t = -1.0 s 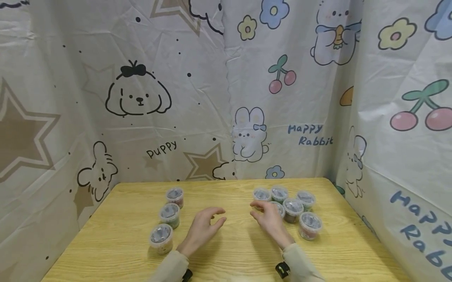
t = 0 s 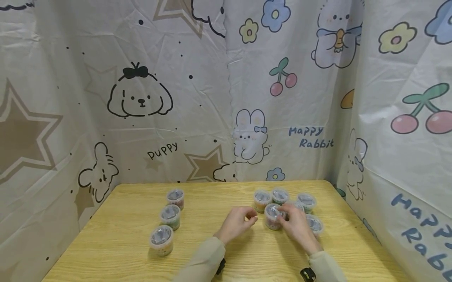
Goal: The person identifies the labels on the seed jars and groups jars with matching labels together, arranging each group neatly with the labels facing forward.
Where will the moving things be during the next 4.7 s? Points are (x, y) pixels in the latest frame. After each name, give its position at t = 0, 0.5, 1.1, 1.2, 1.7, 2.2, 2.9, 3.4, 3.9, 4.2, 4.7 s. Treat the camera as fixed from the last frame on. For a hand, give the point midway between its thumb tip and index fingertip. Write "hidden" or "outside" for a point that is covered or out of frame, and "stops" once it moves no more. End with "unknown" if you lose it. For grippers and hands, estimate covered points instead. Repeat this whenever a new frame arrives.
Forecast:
seed jar with purple label: (274, 215) (271, 217) (265, 220) (263, 220) (256, 218) (248, 214) (240, 208) (236, 206) (231, 205) (224, 205) (213, 205)
left hand: (256, 215) (265, 216) (261, 222) (259, 222) (250, 217) (245, 209) (240, 208) (235, 207) (226, 201) (224, 202) (212, 201)
right hand: (275, 211) (272, 219) (268, 225) (266, 225) (258, 220) (252, 212) (245, 205) (241, 204) (234, 206) (226, 205) (215, 205)

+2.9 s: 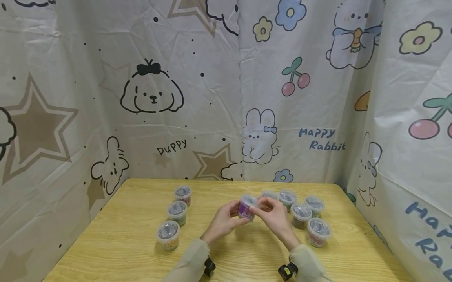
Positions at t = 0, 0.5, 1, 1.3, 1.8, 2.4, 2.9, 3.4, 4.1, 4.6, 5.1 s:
seed jar with purple label: (247, 208) (243, 205) (239, 205) (231, 204) (221, 204) (211, 200) (207, 197) stops
left hand: (247, 207) (242, 206) (234, 200) (231, 201) (219, 199) (210, 198) (205, 198) (205, 197) (208, 195) (223, 194) (245, 199)
right hand: (252, 205) (249, 204) (241, 205) (233, 204) (222, 203) (213, 200) (209, 198) (209, 197) (211, 191) (232, 192) (260, 193)

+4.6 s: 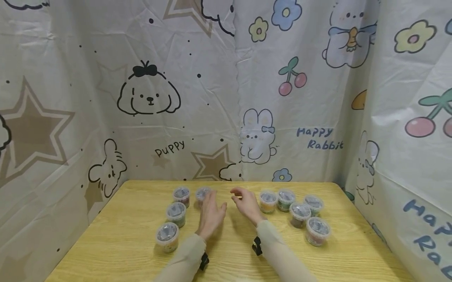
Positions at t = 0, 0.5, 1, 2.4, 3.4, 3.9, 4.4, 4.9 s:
seed jar with yellow label: (268, 201) (268, 201) (267, 201) (258, 204) (244, 206) (243, 206) (239, 204) (233, 205)
left hand: (222, 195) (244, 199) (259, 199) (254, 203) (242, 205) (240, 203) (236, 201) (232, 204)
right hand: (231, 192) (258, 193) (271, 198) (258, 205) (247, 205) (246, 204) (248, 203) (240, 204)

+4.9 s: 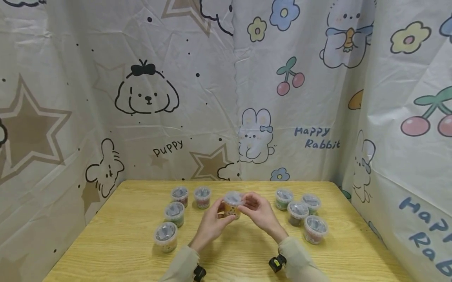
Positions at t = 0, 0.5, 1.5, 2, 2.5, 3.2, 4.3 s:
seed jar with yellow label: (232, 204) (225, 212) (204, 223) (197, 232) (193, 235) stops
left hand: (231, 203) (220, 205) (203, 220) (197, 227) (193, 230) (195, 230) (232, 215)
right hand: (239, 203) (231, 210) (210, 226) (203, 234) (199, 238) (198, 235) (242, 212)

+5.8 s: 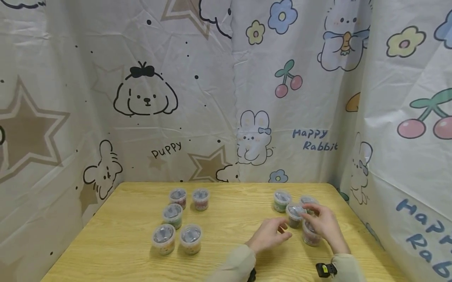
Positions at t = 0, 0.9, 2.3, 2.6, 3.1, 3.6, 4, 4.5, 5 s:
seed jar with purple label: (311, 233) (313, 231) (287, 228) (277, 225) (265, 216) (259, 215) (255, 214) (247, 210) (248, 208)
left hand: (288, 226) (303, 230) (284, 221) (274, 219) (260, 211) (257, 213) (254, 212) (249, 209) (248, 209)
right hand: (299, 208) (307, 223) (284, 219) (274, 217) (262, 213) (258, 209) (255, 208) (252, 204) (253, 202)

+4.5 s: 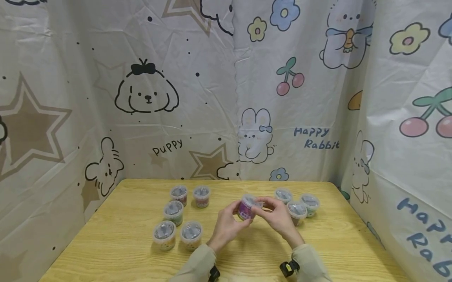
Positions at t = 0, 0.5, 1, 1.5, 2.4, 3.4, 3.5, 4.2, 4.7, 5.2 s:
seed jar with purple label: (247, 208) (248, 205) (247, 204) (239, 206) (216, 206) (201, 205) (200, 205) (198, 210) stops
left hand: (249, 208) (249, 207) (244, 203) (236, 197) (212, 205) (196, 205) (195, 207) (194, 210) stops
right hand: (252, 202) (253, 200) (252, 201) (244, 202) (220, 204) (203, 206) (202, 207) (201, 213) stops

